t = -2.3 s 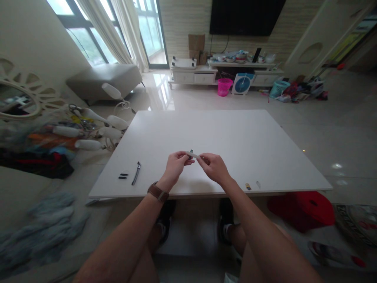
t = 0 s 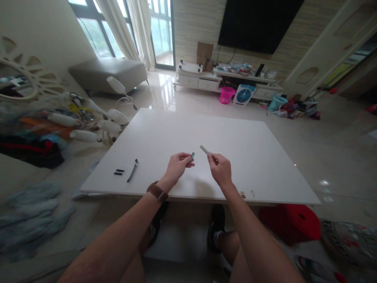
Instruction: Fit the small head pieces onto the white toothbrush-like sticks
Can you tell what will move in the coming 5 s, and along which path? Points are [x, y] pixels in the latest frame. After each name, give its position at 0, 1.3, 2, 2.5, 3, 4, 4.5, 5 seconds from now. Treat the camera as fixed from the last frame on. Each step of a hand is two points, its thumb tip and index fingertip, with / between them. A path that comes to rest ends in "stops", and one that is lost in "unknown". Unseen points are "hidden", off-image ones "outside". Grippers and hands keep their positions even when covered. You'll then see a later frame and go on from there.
white toothbrush with dark bristles: [207, 153] [198, 164] [202, 159] [198, 168] [203, 158] stops
right hand: [206, 157]/[203, 157] [202, 165]/[198, 166] [204, 163]/[201, 164] [201, 167]/[198, 169] [207, 159]/[204, 161] [204, 159]/[202, 163] [205, 159]/[204, 163] [206, 159]/[205, 162]

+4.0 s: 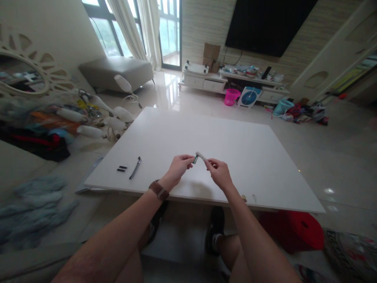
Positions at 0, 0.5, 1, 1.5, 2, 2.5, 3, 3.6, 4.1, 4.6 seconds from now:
white toothbrush with dark bristles: [204, 159] [208, 157] [207, 158] [210, 156] [210, 155] [203, 163] [213, 155] [214, 155] [205, 159] [201, 166]

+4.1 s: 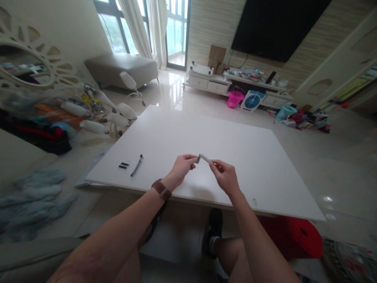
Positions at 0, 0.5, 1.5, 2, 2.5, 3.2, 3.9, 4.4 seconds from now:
white toothbrush with dark bristles: [208, 160] [203, 167] [206, 164] [208, 165] [203, 169] [217, 156] [216, 157] [207, 161]
right hand: [211, 164]/[209, 164] [207, 169]/[205, 170] [207, 169]/[204, 169] [209, 169]/[207, 170] [207, 170]/[205, 171] [217, 161]/[214, 162] [215, 162]/[213, 163] [212, 165]/[209, 165]

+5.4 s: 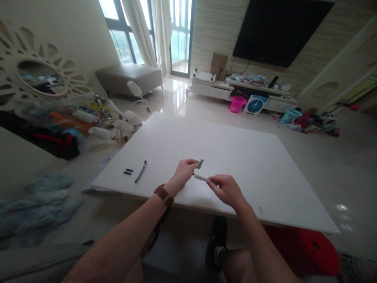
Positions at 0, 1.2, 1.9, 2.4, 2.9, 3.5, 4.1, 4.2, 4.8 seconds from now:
white toothbrush with dark bristles: [204, 179] [207, 183] [208, 179] [217, 172] [224, 174] [210, 170] [210, 172] [215, 166] [214, 170]
green and black razor head: [200, 164] [202, 166] [202, 168] [210, 175] [210, 170] [205, 170] [205, 171] [205, 169] [204, 166]
left hand: [201, 165]/[202, 167] [202, 167]/[203, 168] [202, 168]/[203, 170] [211, 177]/[211, 177] [213, 173]/[211, 171] [207, 170]/[207, 166] [206, 169]/[201, 163] [206, 169]/[200, 163] [204, 167]/[195, 161]
right hand: [210, 179]/[209, 184] [212, 181]/[213, 187] [211, 181]/[209, 185] [211, 177]/[210, 171] [212, 170]/[216, 175] [211, 172]/[208, 177] [215, 171]/[212, 177] stops

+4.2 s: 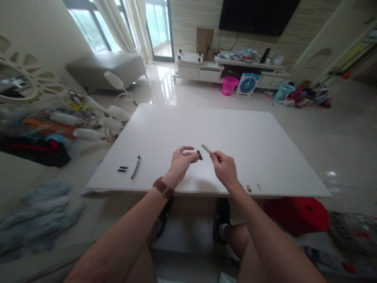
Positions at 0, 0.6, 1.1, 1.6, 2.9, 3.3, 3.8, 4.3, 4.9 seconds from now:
white toothbrush with dark bristles: [209, 151] [208, 155] [210, 153] [209, 161] [200, 160] [203, 167] stops
green and black razor head: [200, 155] [198, 153] [195, 153] [188, 148] [159, 135] [192, 152] [208, 160] [209, 155] [226, 147]
left hand: [200, 155]/[194, 150] [198, 153]/[189, 148] [197, 153]/[187, 148] [189, 148]/[185, 144] [161, 139]/[157, 139] [188, 157]/[188, 157] [206, 168]/[206, 166] [207, 161]/[203, 161] [216, 164]/[211, 165]
right hand: [211, 155]/[209, 161] [211, 156]/[210, 162] [211, 157]/[208, 162] [211, 165]/[207, 165] [201, 162]/[200, 163] [201, 146]/[194, 151] [209, 162]/[210, 158] [206, 159]/[209, 155] [222, 151]/[222, 148]

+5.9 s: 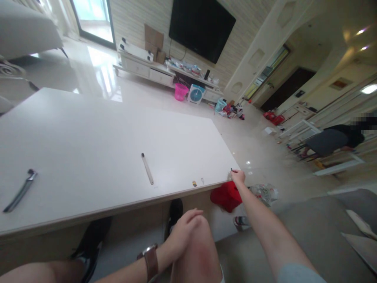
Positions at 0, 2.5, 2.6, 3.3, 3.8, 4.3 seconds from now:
green and black razor head: [233, 171] hidden hidden [219, 166] stops
small black head piece: hidden [105, 160] [129, 151] [120, 147] [129, 152] [129, 155]
small black head piece: hidden hidden hidden [135, 150] [134, 157] [132, 159]
right hand: [230, 171]/[230, 171] [101, 168]/[111, 159] [122, 158]/[134, 153] [122, 153]/[120, 147] [131, 155]/[126, 153] [132, 158]/[128, 157]

